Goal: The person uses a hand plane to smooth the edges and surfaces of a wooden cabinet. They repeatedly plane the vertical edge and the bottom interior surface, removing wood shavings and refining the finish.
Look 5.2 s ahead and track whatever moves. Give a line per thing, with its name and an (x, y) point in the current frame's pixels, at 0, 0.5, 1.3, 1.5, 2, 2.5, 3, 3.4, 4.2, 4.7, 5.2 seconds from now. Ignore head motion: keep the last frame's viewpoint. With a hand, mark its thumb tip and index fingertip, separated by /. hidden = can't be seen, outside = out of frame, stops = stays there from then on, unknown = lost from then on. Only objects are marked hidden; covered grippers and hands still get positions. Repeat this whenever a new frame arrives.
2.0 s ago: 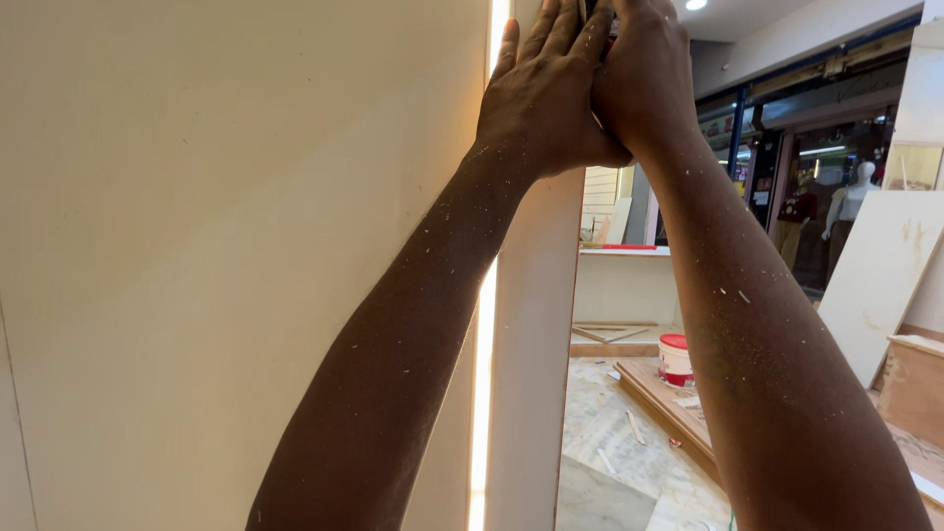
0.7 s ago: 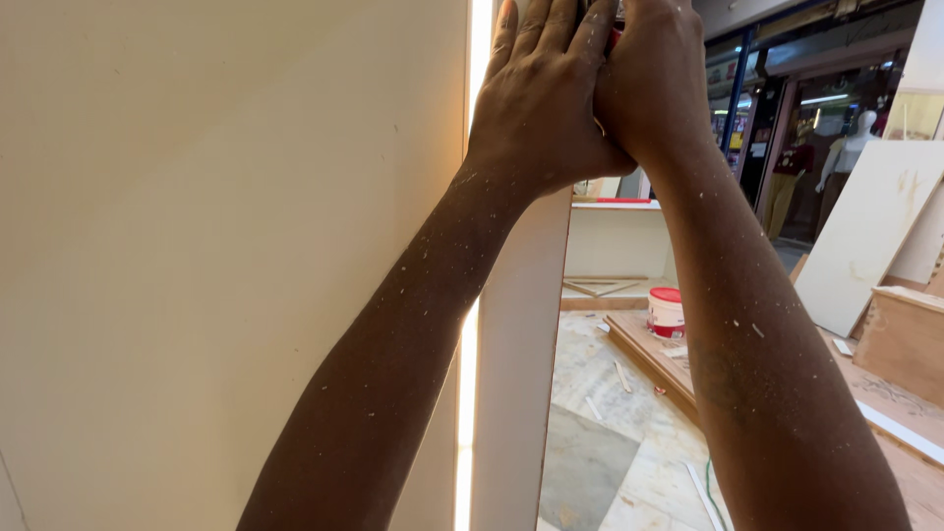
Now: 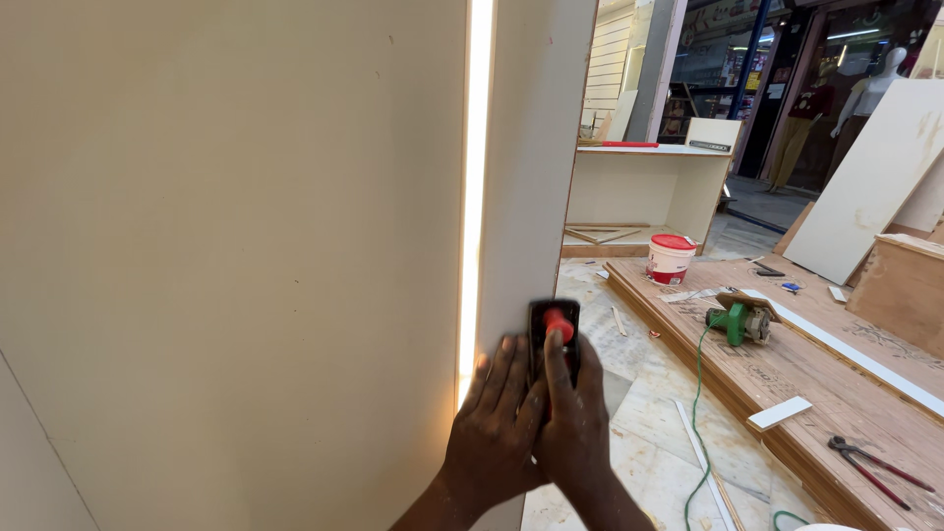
black and red hand plane: (552, 376) (609, 113) (540, 517) (558, 419) (606, 200) (531, 505) (554, 415) (557, 391) outside outside outside
left hand: (571, 442)/(542, 360) (620, 220)/(602, 90) outside/(535, 500) (573, 481)/(551, 416) (613, 301)/(590, 174) outside/(524, 503) (569, 486)/(553, 419) (585, 458)/(564, 378) outside outside outside
right hand: (544, 377)/(555, 329) (579, 100)/(600, 81) (531, 519)/(548, 477) (552, 433)/(571, 386) (578, 192)/(598, 156) (526, 512)/(535, 477) (544, 434)/(565, 389) (550, 397)/(562, 351) outside outside outside

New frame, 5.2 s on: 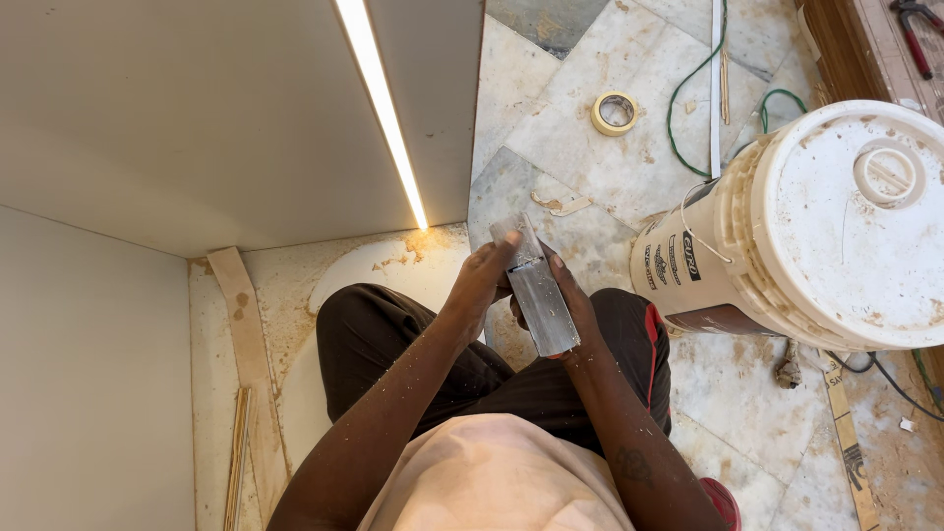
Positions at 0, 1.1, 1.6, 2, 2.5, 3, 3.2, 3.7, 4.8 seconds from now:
black and red hand plane: (537, 286) (545, 324) (569, 297) (586, 270) (616, 269) (620, 233) (626, 224) (655, 185) (644, 196)
left hand: (516, 243)/(526, 256) (539, 281)/(531, 269) (569, 214)/(544, 207) (582, 127)/(570, 136) (660, 37)/(630, 3) (650, 96)/(612, 16) (677, 162)/(614, 61) (591, 326)/(577, 220) (599, 241)/(591, 253)
right hand: (558, 257)/(524, 242) (563, 300)/(553, 267) (604, 272)/(551, 262) (619, 251)/(576, 216) (648, 238)/(625, 194) (675, 207)/(638, 171) (687, 195)/(647, 158) (713, 162)/(659, 159) (710, 177)/(661, 172)

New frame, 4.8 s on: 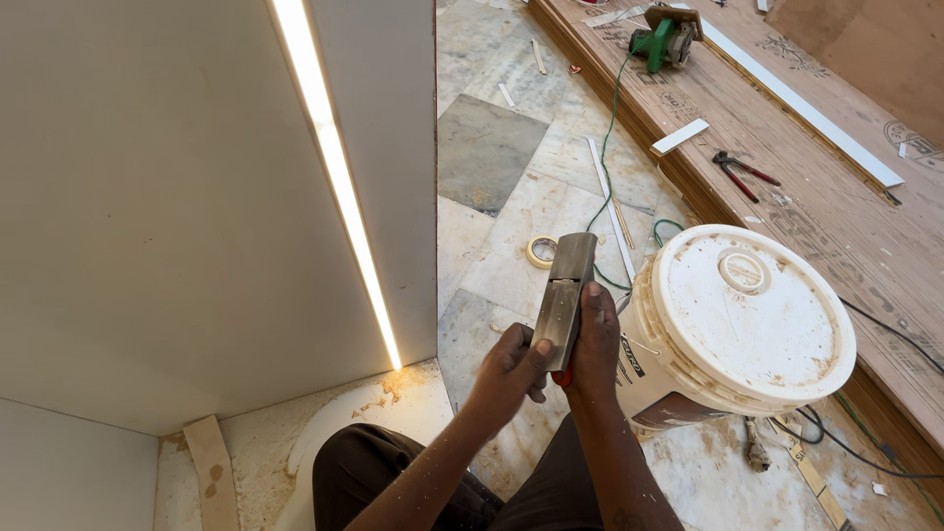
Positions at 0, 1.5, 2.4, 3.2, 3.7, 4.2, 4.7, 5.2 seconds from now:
black and red hand plane: (563, 302) (541, 329) (546, 327) (482, 314) (455, 271) (428, 215) (422, 242) (414, 63)
left hand: (541, 340)/(540, 351) (517, 276)/(522, 274) (537, 270)/(516, 252) (481, 270)/(472, 233) (427, 234)/(423, 188) (432, 270)/(412, 208) (420, 277)/(405, 230) (394, 97)/(387, 26)
right hand: (599, 284)/(570, 284) (581, 302)/(544, 305) (581, 298)/(550, 309) (517, 331)/(521, 284) (438, 316)/(478, 254) (407, 238)/(428, 205) (404, 262)/(420, 229) (389, 103)/(432, 41)

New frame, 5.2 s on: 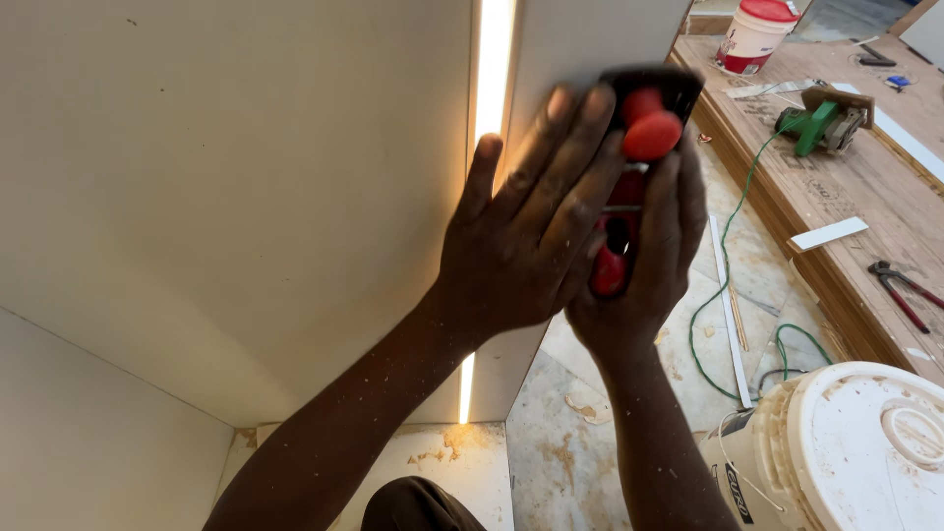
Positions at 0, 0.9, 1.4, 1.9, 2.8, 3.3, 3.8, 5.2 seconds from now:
black and red hand plane: (631, 184) (553, 344) (623, 166) (559, 339) (551, 350) (597, 220) (577, 280) outside
left hand: (595, 218)/(609, 138) (526, 350)/(542, 314) (583, 221)/(602, 158) (538, 355)/(552, 321) (533, 361)/(534, 316) (559, 265)/(564, 209) (549, 307)/(551, 253) outside
right hand: (580, 219)/(664, 164) (526, 351)/(585, 316) (592, 228)/(674, 167) (532, 354)/(593, 312) (524, 358)/(583, 318) (567, 269)/(637, 211) (552, 310)/(615, 260) (631, 29)/outside

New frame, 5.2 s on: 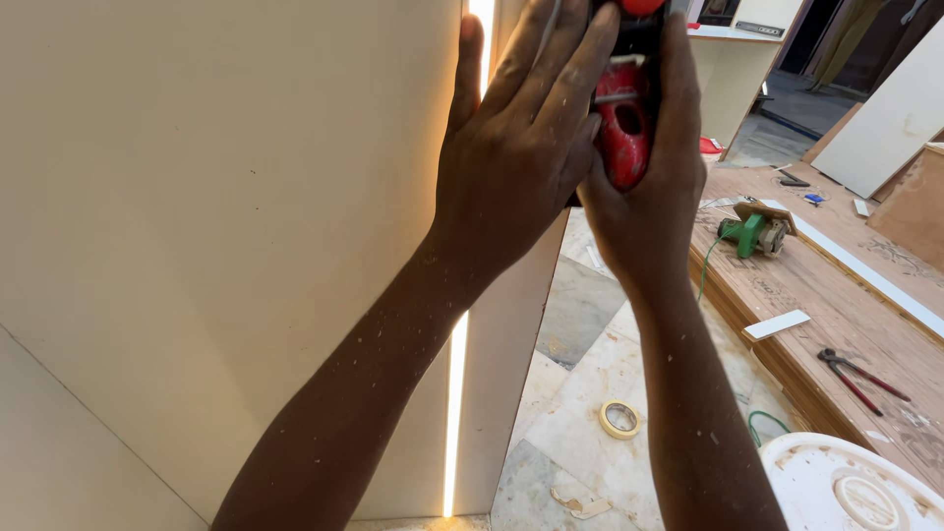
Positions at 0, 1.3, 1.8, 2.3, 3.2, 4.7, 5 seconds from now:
black and red hand plane: (625, 86) outside (639, 64) outside (658, 47) (627, 150) (574, 305)
left hand: (584, 129)/(596, 34) outside (615, 76)/outside outside (628, 57)/outside (584, 187)/(612, 128) (543, 324)/(575, 283)
right hand: (583, 146)/(671, 69) outside (609, 103)/outside outside (614, 79)/outside (589, 197)/(667, 126) (547, 327)/(606, 275)

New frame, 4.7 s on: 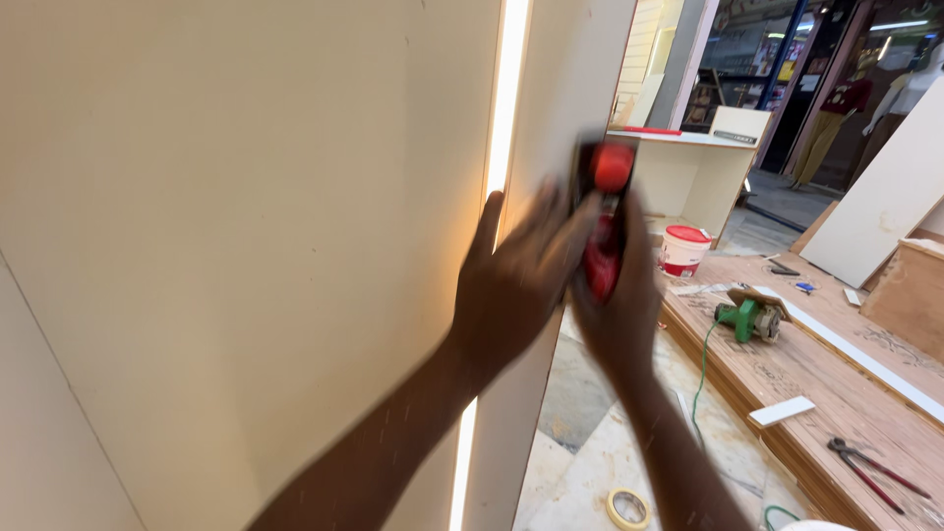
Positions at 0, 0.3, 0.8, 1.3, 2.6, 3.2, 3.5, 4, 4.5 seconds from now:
black and red hand plane: (603, 217) (562, 356) outside (655, 4) outside outside (639, 76) (652, 77) (677, 14)
left hand: (566, 247)/(588, 197) (532, 374)/(561, 334) outside (635, 5)/outside outside outside (631, 76)/outside (643, 75)/outside (648, 43)/outside
right hand: (574, 257)/(636, 197) (538, 379)/(592, 328) outside (626, 33)/outside outside outside (609, 103)/outside (618, 107)/outside (637, 73)/outside

